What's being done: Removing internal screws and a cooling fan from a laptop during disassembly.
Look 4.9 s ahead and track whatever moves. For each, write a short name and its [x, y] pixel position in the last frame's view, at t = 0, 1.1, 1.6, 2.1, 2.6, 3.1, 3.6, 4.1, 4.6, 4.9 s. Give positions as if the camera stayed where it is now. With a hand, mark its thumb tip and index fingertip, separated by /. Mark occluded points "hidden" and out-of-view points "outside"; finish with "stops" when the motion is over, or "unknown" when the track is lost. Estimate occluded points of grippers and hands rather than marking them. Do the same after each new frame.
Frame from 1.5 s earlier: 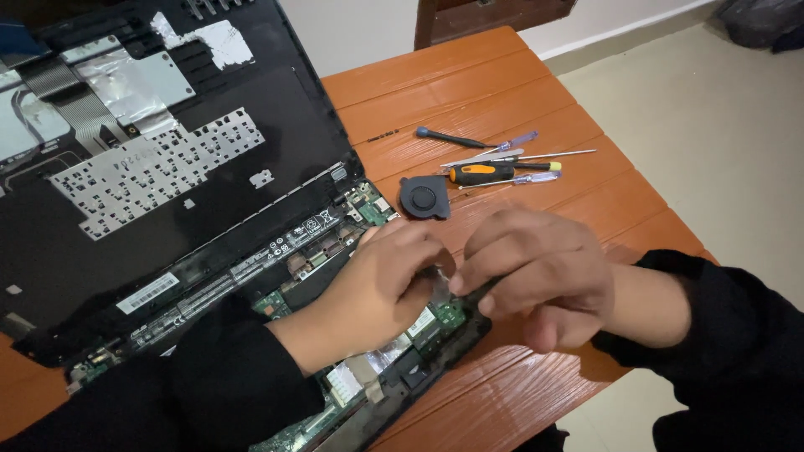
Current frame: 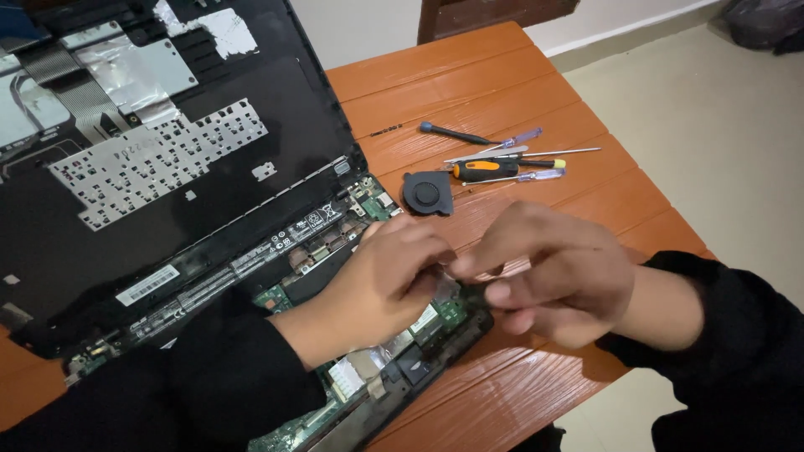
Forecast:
black-handled screwdriver: [472, 291] [487, 278] [481, 271] [492, 268] [495, 267] [474, 271] [488, 280] [507, 263] hidden hidden
left hand: [433, 279]/[447, 279] [433, 272]/[454, 270] [435, 279]/[449, 279] [411, 295]/[445, 290] [397, 296]/[425, 292] [400, 291]/[421, 289] [395, 292]/[418, 291] [394, 295]/[424, 291] [427, 325]/[466, 302] [434, 306]/[445, 312]
right hand: [514, 315]/[486, 297] [527, 276]/[505, 255] [509, 270]/[495, 251] [504, 291]/[517, 266] [507, 273]/[516, 246] [513, 268]/[486, 256] [474, 315]/[499, 280] [504, 286]/[535, 242] [432, 223]/[424, 208] [432, 219]/[425, 206]

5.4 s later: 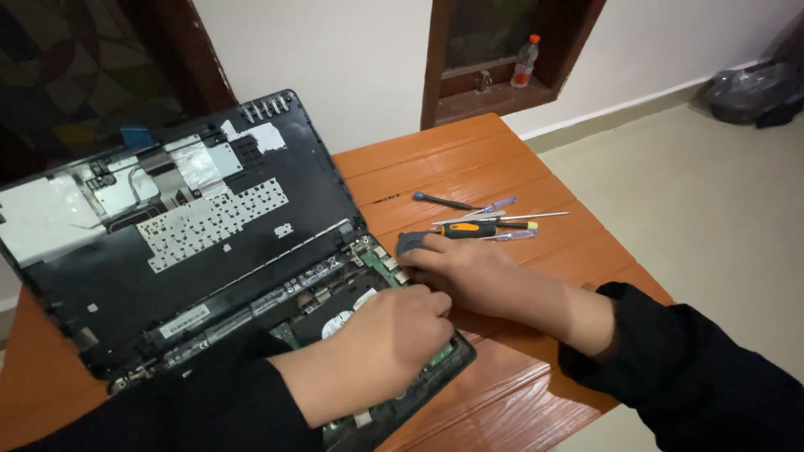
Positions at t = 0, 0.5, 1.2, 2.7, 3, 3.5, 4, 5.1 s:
left hand: [416, 341]/[417, 347] [429, 339]/[433, 342] [439, 222]/[437, 213] [400, 261]/[409, 250] [319, 319]/[335, 303] [299, 326]/[309, 286] [300, 325]/[314, 298] [354, 386]/[318, 289]
right hand: [421, 279]/[403, 262] [424, 283]/[392, 268] [426, 295]/[415, 287] [432, 292]/[401, 274] [435, 295]/[390, 266] [433, 286]/[395, 270] [423, 280]/[395, 262] [468, 300]/[469, 267]

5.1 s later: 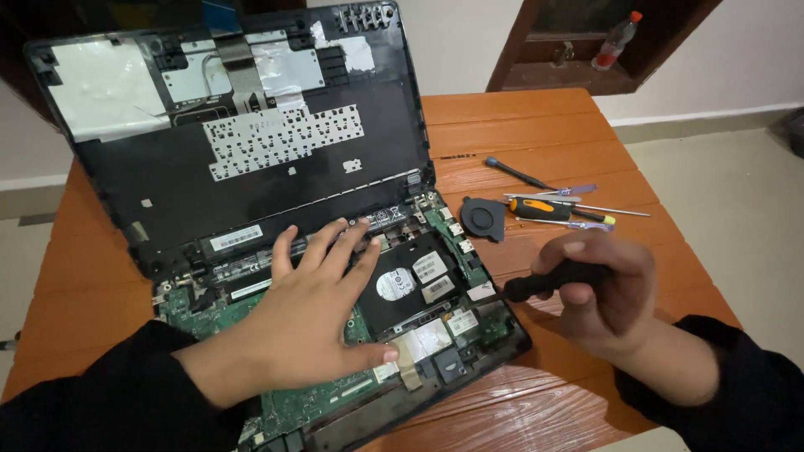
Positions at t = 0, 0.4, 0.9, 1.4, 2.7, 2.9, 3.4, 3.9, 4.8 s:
black-handled screwdriver: [543, 282] [532, 280] [525, 282] [492, 278] [507, 280] [504, 279] [493, 280] stops
right hand: [576, 292]/[580, 254] [561, 287]/[558, 250] [561, 290]/[539, 254] [486, 292]/[483, 267] [595, 269]/[520, 273] [593, 258]/[522, 274] [541, 264]/[505, 274] stops

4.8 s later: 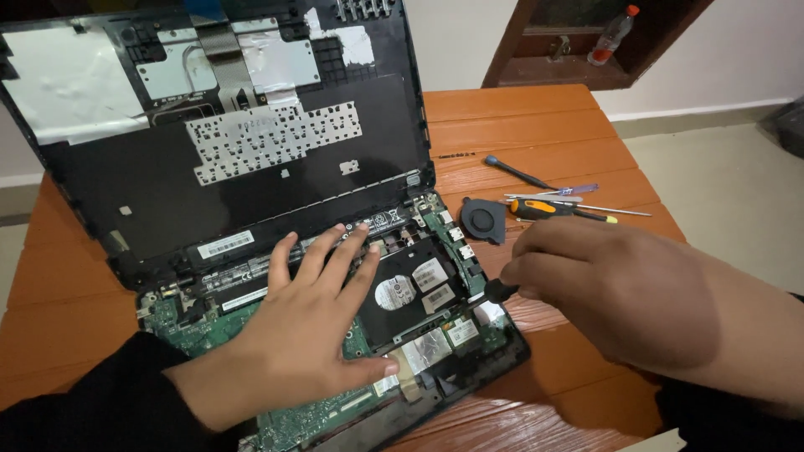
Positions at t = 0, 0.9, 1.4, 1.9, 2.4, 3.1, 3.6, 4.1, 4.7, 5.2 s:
black-handled screwdriver: [499, 290] [510, 271] [517, 257] [525, 256] [514, 262] [529, 277] [527, 298] stops
left hand: [399, 369]/[377, 252] [401, 370]/[376, 251] [402, 367]/[378, 253] [401, 369]/[378, 253] [401, 367]/[377, 253] [330, 322]/[360, 290] [308, 346]/[338, 350] [298, 350]/[340, 362] [301, 349]/[327, 372] [297, 350]/[319, 371]
right hand: [554, 273]/[511, 284] [483, 304]/[482, 334] [531, 231]/[517, 250] [590, 217]/[511, 251] [499, 280]/[502, 278] [496, 289]/[514, 295] [487, 308]/[512, 314] stops

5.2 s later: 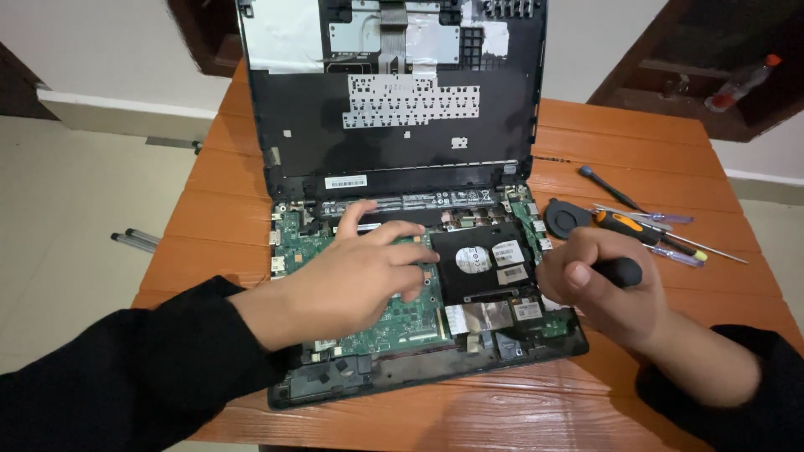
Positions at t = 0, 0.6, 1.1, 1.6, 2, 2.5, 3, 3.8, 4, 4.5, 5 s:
left hand: [380, 284]/[394, 306] [384, 285]/[397, 304] [377, 282]/[397, 305] [387, 283]/[378, 309] [385, 284]/[399, 307] [388, 266]/[433, 271] [409, 291]/[423, 301] [414, 285]/[431, 284] [414, 286]/[433, 282] [407, 284]/[432, 284] [263, 116]/[209, 68]

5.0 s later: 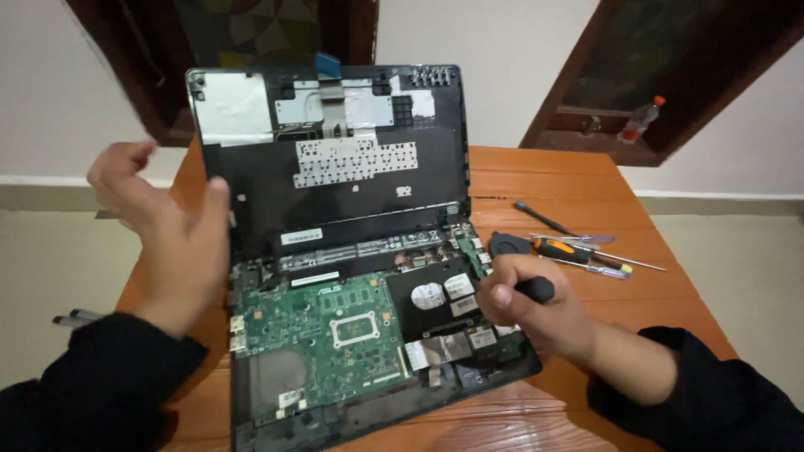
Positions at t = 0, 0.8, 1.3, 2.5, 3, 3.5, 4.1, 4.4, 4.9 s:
black-handled screwdriver: [531, 290] [524, 292] [520, 280] [535, 286] [505, 254] [434, 276] [421, 284] [415, 297] [421, 321]
left hand: [218, 188]/[165, 151] [211, 167]/[221, 163] [208, 195]/[214, 166] [346, 300]/[359, 295] [336, 296]/[355, 294] [336, 298]/[360, 294] stops
right hand: [493, 293]/[519, 303] [485, 292]/[507, 306] [484, 283]/[504, 299] [496, 284]/[516, 307] [558, 227]/[484, 258] [446, 242]/[415, 288] [428, 254]/[405, 291] [420, 273]/[403, 301] [422, 305]/[408, 339]

